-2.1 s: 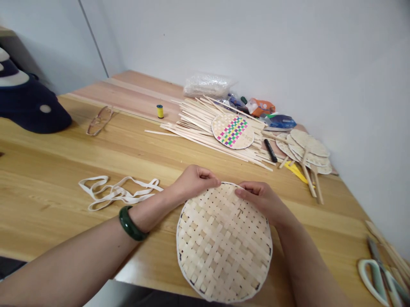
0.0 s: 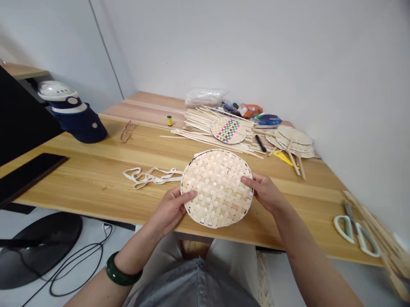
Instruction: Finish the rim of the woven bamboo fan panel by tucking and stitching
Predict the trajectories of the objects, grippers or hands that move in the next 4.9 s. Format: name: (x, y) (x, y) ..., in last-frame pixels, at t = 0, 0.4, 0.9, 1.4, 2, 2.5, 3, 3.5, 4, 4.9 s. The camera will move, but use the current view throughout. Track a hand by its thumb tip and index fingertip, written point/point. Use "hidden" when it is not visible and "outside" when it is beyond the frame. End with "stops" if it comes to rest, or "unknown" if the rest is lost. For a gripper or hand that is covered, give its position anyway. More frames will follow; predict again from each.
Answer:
round woven bamboo fan panel: (217, 188) (213, 173) (215, 169) (214, 168) (212, 169) (212, 168) (214, 172) stops
left hand: (196, 188)/(200, 185) (197, 180)/(198, 175) (204, 188)/(206, 184) (205, 190)/(207, 184) (204, 190)/(207, 184) (204, 190)/(207, 184) (205, 192)/(207, 185) (188, 167)/(190, 167) (188, 167)/(192, 168) (198, 182)/(200, 176)
right hand: (241, 178)/(236, 179) (234, 178)/(229, 177) (235, 177)/(229, 176) (229, 184)/(227, 188) (232, 180)/(227, 182) (224, 190)/(221, 195) (235, 177)/(228, 180) (228, 191)/(223, 187) (228, 184)/(224, 184) (233, 177)/(229, 179)

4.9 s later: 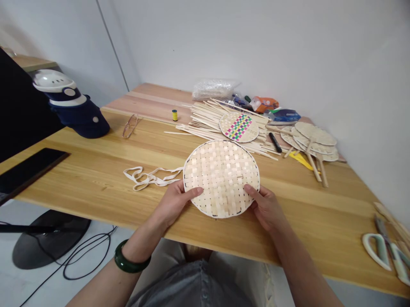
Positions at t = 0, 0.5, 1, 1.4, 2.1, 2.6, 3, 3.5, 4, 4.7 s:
round woven bamboo fan panel: (222, 179) (222, 177) (222, 176) (221, 178) (221, 181) (222, 179) (222, 180) (216, 178) (218, 169) (217, 174)
left hand: (204, 189)/(206, 182) (205, 190)/(207, 181) (204, 191)/(207, 182) (205, 191)/(207, 184) (204, 190)/(207, 184) (205, 191)/(207, 184) (205, 192)/(208, 185) (190, 172)/(196, 174) (197, 180)/(198, 173) (196, 177)/(199, 173)

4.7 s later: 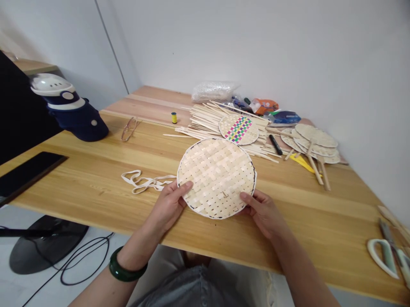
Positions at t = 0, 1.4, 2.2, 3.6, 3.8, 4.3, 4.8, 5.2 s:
round woven bamboo fan panel: (217, 178) (225, 185) (226, 191) (214, 172) (217, 173) stops
left hand: (194, 182)/(198, 177) (208, 204)/(211, 195) (206, 196)/(210, 192) (207, 198)/(207, 186) (207, 200)/(209, 191) stops
right hand: (240, 193)/(237, 194) (254, 183)/(251, 181) (255, 184)/(249, 183) (245, 191)/(238, 188) (247, 188)/(243, 187) (247, 187)/(244, 186) (245, 188)/(240, 184) (245, 189)/(240, 185)

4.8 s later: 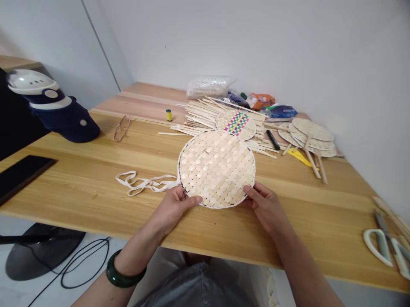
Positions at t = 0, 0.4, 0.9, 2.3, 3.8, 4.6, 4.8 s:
round woven bamboo fan panel: (217, 169) (217, 169) (217, 169) (219, 169) (229, 166) (224, 178) (225, 176)
left hand: (205, 199)/(205, 191) (205, 199)/(206, 190) (205, 199)/(206, 189) (211, 202)/(208, 188) (214, 196)/(209, 183) (202, 194)/(204, 184) (202, 194)/(204, 183)
right hand: (244, 185)/(239, 181) (244, 186)/(239, 182) (244, 186)/(239, 182) (248, 183)/(242, 180) (256, 183)/(251, 176) stops

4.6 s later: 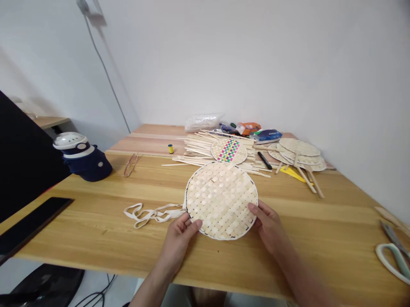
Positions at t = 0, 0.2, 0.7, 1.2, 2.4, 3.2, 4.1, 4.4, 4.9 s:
round woven bamboo fan panel: (222, 201) (222, 200) (224, 199) (224, 199) (224, 198) (229, 195) stops
left hand: (202, 219)/(205, 209) (202, 219)/(204, 208) (205, 222)/(206, 207) (205, 223)/(204, 206) (205, 220)/(203, 205) (197, 226)/(194, 210) (201, 185)/(198, 174) (201, 186)/(198, 175) (204, 189)/(202, 182)

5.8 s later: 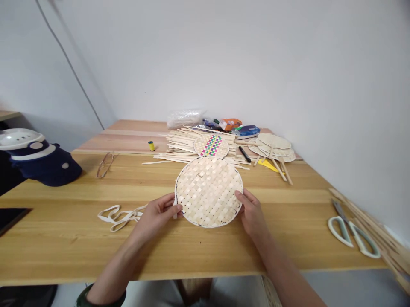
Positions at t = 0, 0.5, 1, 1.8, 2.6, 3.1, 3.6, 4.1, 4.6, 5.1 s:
round woven bamboo fan panel: (209, 192) (218, 195) (228, 192) (230, 186) (226, 256) (224, 278) (219, 283) (213, 238) (201, 208) (197, 206)
white cloth binding tape: (123, 217) (125, 218) (146, 218) (144, 208) (127, 218) stops
left hand: (184, 205)/(187, 196) (181, 197)/(185, 194) (163, 210)/(168, 209) (146, 196)/(145, 195) (200, 223)/(199, 201) (210, 249)/(211, 210) (211, 249)/(212, 212) (206, 211)/(202, 176) (181, 227)/(190, 207) (210, 241)/(214, 236)
right hand: (234, 192)/(231, 186) (235, 191)/(235, 186) (243, 190)/(245, 186) (245, 191)/(244, 183) (264, 199)/(261, 196) (213, 212)/(207, 220) (210, 211)/(210, 219) (223, 176)/(222, 182) (216, 221)/(213, 229) (209, 230)/(204, 234)

